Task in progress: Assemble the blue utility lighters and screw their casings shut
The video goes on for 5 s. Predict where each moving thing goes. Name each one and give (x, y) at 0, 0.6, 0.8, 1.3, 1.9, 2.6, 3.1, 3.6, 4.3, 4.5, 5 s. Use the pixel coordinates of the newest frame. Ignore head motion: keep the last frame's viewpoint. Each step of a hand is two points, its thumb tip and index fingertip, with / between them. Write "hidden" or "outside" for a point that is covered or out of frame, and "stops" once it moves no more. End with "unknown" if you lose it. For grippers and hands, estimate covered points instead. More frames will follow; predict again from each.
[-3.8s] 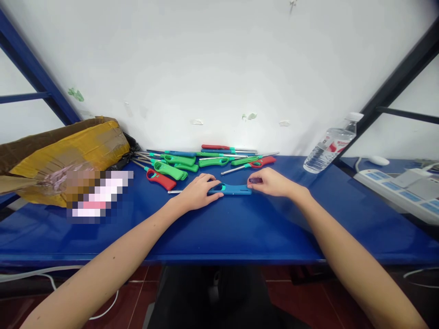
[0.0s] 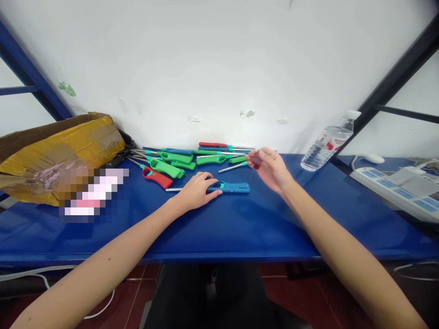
small purple-handled screwdriver: (256, 164) (253, 162) (247, 160) stops
right hand: (258, 152)/(259, 155) (256, 150)/(256, 156) (246, 142)/(247, 149) (243, 147)/(246, 149) (249, 145)/(251, 152) (246, 149)/(247, 155) (247, 145)/(243, 151) (249, 140)/(243, 152) (252, 139)/(248, 147) stops

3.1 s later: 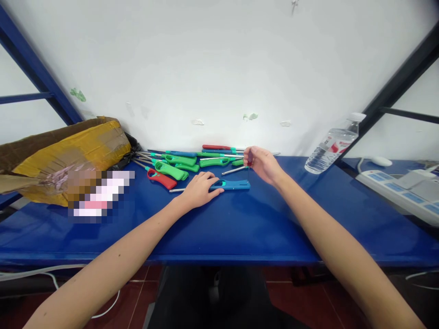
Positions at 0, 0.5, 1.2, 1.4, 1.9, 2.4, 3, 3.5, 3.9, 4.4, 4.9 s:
right hand: (251, 148)/(247, 154) (253, 142)/(247, 154) (256, 141)/(251, 149) (257, 141)/(251, 150) (254, 143)/(250, 152) (249, 151)/(251, 154) (255, 145)/(253, 153) (251, 149)/(252, 153) (251, 151)/(249, 155) (256, 141)/(252, 151) (253, 151)/(255, 153)

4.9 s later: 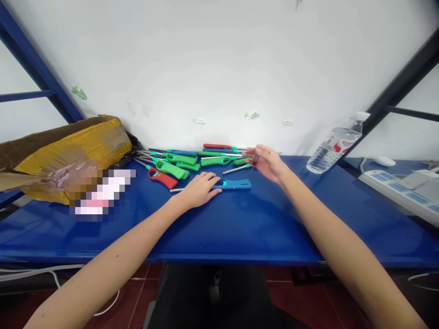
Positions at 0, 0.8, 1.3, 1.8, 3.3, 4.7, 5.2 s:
right hand: (255, 150)/(257, 153) (256, 149)/(252, 154) (259, 143)/(258, 153) (256, 150)/(258, 155) (258, 149)/(261, 153) (252, 151)/(246, 155) (260, 142)/(258, 146)

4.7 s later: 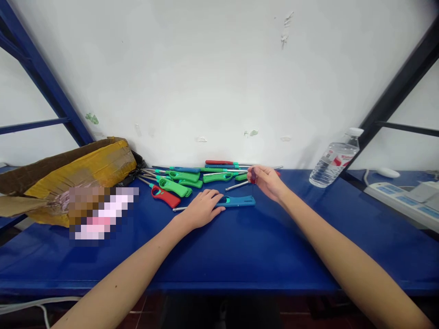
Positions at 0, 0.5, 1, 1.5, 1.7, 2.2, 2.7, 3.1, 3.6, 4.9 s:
small purple-handled screwdriver: (252, 178) (257, 177) (271, 170) (261, 187) (260, 189) stops
left hand: (225, 208)/(225, 198) (225, 207)/(225, 200) (224, 208)/(224, 198) (223, 204)/(223, 202) (224, 204)/(225, 201) (222, 205)/(223, 197) (220, 194)/(223, 186) (219, 179)/(226, 190) (215, 181)/(225, 189) (218, 182)/(229, 192)
right hand: (254, 168)/(248, 172) (261, 159)/(259, 162) (273, 159)/(276, 162) (262, 193)/(262, 188) (256, 185)/(254, 182) (239, 201)/(233, 197) (237, 211)/(231, 206) (222, 198)/(223, 205) (222, 202)/(222, 205) (222, 199)/(222, 207)

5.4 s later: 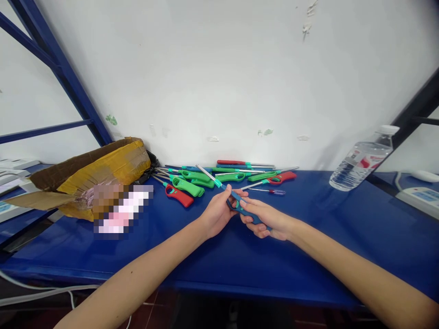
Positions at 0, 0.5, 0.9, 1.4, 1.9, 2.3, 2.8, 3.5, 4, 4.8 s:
blue utility lighter: (239, 204) (239, 203) (239, 203) (240, 203) (240, 202) (239, 200) (236, 194) (240, 199) stops
left hand: (232, 182)/(244, 193) (232, 182)/(242, 193) (233, 184)/(244, 193) (234, 185)/(244, 194) (233, 183)/(242, 192) (226, 178)/(240, 186) (236, 184)/(242, 183) (232, 180)/(242, 187) (232, 181)/(241, 187) (231, 180)/(241, 192)
right hand: (238, 201)/(237, 206) (236, 202)/(232, 203) (236, 201)/(235, 208) (236, 202)/(236, 207) (236, 201)/(233, 205) (242, 204)/(232, 199) (246, 208)/(237, 188) (244, 206)/(234, 198) (246, 210)/(237, 186) (244, 197)/(236, 187)

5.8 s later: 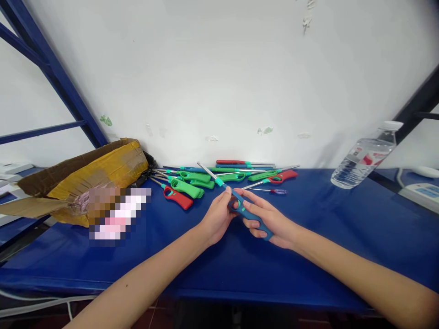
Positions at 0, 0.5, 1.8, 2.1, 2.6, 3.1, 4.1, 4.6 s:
left hand: (232, 184)/(241, 197) (231, 182)/(240, 196) (222, 178)/(227, 177) (225, 178)/(227, 181) (219, 174)/(227, 182) (225, 178)/(223, 187) (230, 182)/(230, 192) (233, 185)/(234, 192)

